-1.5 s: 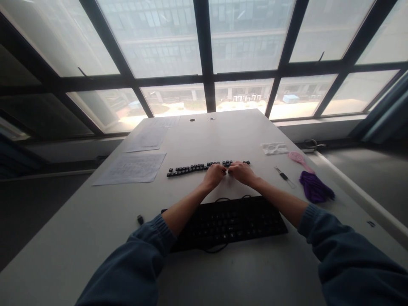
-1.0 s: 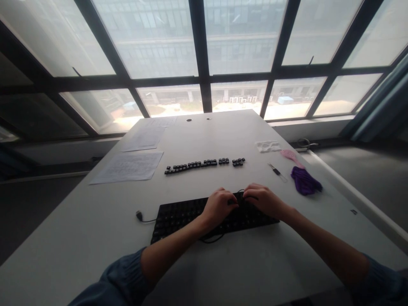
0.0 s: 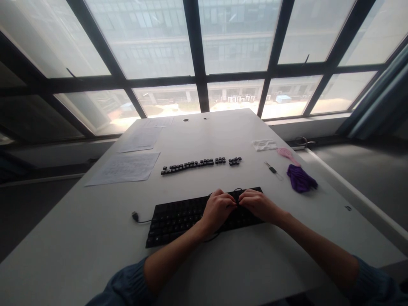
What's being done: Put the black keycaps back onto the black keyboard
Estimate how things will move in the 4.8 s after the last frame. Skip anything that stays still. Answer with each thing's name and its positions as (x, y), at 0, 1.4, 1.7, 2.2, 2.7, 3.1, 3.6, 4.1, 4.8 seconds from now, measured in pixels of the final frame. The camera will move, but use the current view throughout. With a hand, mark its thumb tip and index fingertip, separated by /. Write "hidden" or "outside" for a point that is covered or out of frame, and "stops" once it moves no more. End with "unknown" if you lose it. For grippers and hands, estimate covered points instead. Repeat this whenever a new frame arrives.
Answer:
bunch of black keycaps: (237, 159) (237, 159) (237, 159) (237, 159) (237, 159) (237, 159) (233, 160) (233, 160) (253, 196)
left hand: (237, 207)/(238, 207) (237, 208)/(237, 209) (238, 208)/(237, 209) (237, 208)/(237, 209) (237, 207)/(237, 209) (235, 191)/(236, 186) (233, 164)/(232, 164) (233, 164)/(234, 165) (251, 202)/(252, 202)
right hand: (242, 203)/(241, 210) (244, 203)/(244, 204) (246, 203)/(244, 204) (247, 203)/(244, 201) (245, 205)/(247, 209) (248, 187)/(245, 186) (235, 165)/(233, 166) (236, 164)/(235, 165) (259, 198)/(258, 203)

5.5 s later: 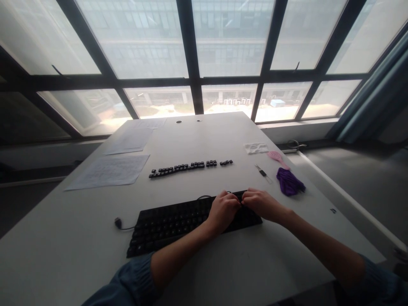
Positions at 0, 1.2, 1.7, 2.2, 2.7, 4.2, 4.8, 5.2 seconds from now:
bunch of black keycaps: (154, 175) (154, 175) (154, 175) (154, 175) (154, 175) (147, 220) stops
left hand: (240, 205)/(242, 208) (226, 206)/(227, 210) (222, 207)/(224, 211) (207, 205)/(210, 202) (146, 179)/(147, 175) (142, 224)/(144, 225) stops
right hand: (245, 203)/(246, 210) (249, 201)/(248, 204) (250, 204)/(252, 210) (244, 199)/(243, 202) (170, 177)/(169, 178) (151, 222)/(146, 226) (149, 223)/(147, 230) (150, 223)/(148, 230)

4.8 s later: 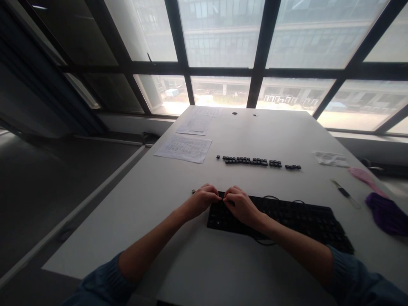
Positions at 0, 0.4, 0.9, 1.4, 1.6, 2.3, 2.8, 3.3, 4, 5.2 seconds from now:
bunch of black keycaps: (229, 162) (229, 162) (229, 162) (229, 162) (229, 162) (229, 162) (229, 162) (229, 162) (229, 159) (233, 195)
left hand: (218, 199)/(221, 204) (218, 200)/(220, 203) (217, 199)/(220, 199) (215, 200)/(217, 199) (215, 199)/(218, 197) (215, 199)/(218, 199) (214, 203)/(220, 203) (213, 172)/(215, 170) (228, 163)/(230, 163) (229, 197)/(232, 197)
right hand: (225, 201)/(224, 207) (226, 201)/(225, 207) (226, 204)/(225, 209) (226, 205)/(225, 208) (226, 205)/(225, 208) (226, 204)/(224, 208) (226, 203)/(226, 206) (239, 183)/(235, 184) (232, 161)/(230, 163) (237, 194)/(233, 196)

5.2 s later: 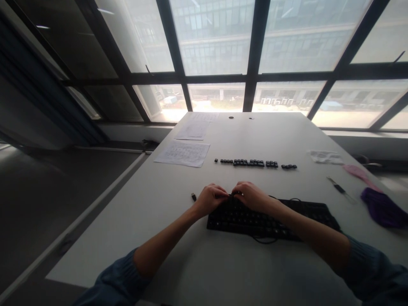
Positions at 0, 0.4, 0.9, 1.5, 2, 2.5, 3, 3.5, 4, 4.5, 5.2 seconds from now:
bunch of black keycaps: (231, 196) (230, 199) (229, 202) (232, 204) (232, 205) (233, 205) (234, 205) (232, 205) stops
left hand: (227, 198)/(230, 198) (230, 201)/(232, 202) (230, 203)/(231, 203) (228, 205)/(231, 204) (227, 207)/(231, 207) (229, 208)/(229, 211) (233, 208)/(236, 203) (227, 192)/(230, 190) (229, 193)/(230, 192) (224, 190)/(225, 191) (221, 190)/(224, 194)
right hand: (235, 196)/(231, 197) (235, 203)/(234, 205) (233, 204)/(230, 205) (238, 203)/(236, 203) (238, 206)/(233, 207) (241, 206)/(237, 207) (239, 205)/(236, 208) (238, 205)/(236, 208) (236, 204)/(235, 203) (235, 199)/(233, 201) (235, 202)/(233, 207)

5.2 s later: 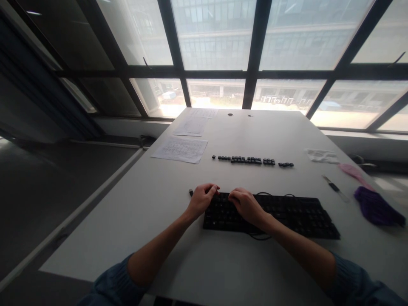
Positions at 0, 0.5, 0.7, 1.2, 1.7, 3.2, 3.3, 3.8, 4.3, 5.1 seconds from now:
bunch of black keycaps: (235, 162) (235, 162) (235, 162) (236, 160) (237, 161) (244, 201) (243, 201) (241, 201) (241, 201) hidden
black keycap: hidden hidden hidden hidden hidden (240, 163) (240, 163) (240, 163) (234, 163) (249, 199)
left hand: (217, 186)/(221, 190) (218, 185)/(221, 189) (224, 174)/(224, 173) (235, 162)/(237, 162) (235, 165)/(238, 164) (241, 204)/(246, 203) (240, 205)/(245, 202) (236, 175)/(237, 172) (237, 164)/(240, 163) (246, 202)/(251, 202)
right hand: (231, 199)/(229, 203) (228, 205)/(230, 210) (236, 187)/(233, 185) (240, 161)/(238, 163) (240, 163)/(238, 165) (252, 204)/(250, 208) (252, 205)/(251, 208) (251, 175)/(249, 175) (243, 160)/(243, 164) (258, 201)/(256, 203)

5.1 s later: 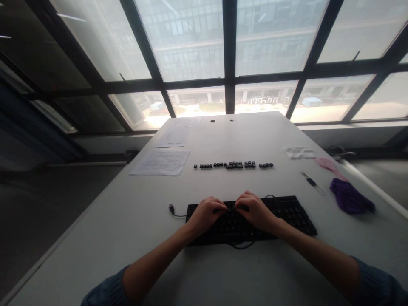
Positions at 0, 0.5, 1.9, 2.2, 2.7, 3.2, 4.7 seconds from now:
bunch of black keycaps: (234, 167) (234, 167) (234, 167) (234, 167) (231, 165) (230, 174) (244, 199)
left hand: (226, 211)/(231, 211) (226, 210)/(231, 210) (226, 209)/(229, 211) (225, 170)/(228, 168) (230, 167)/(232, 169) (229, 176)/(233, 175) (238, 201)/(237, 198)
right hand: (238, 209)/(235, 211) (236, 209)/(234, 214) (234, 211)/(235, 213) (236, 170)/(234, 169) (234, 167)/(232, 170) (235, 175)/(232, 177) (249, 196)/(246, 197)

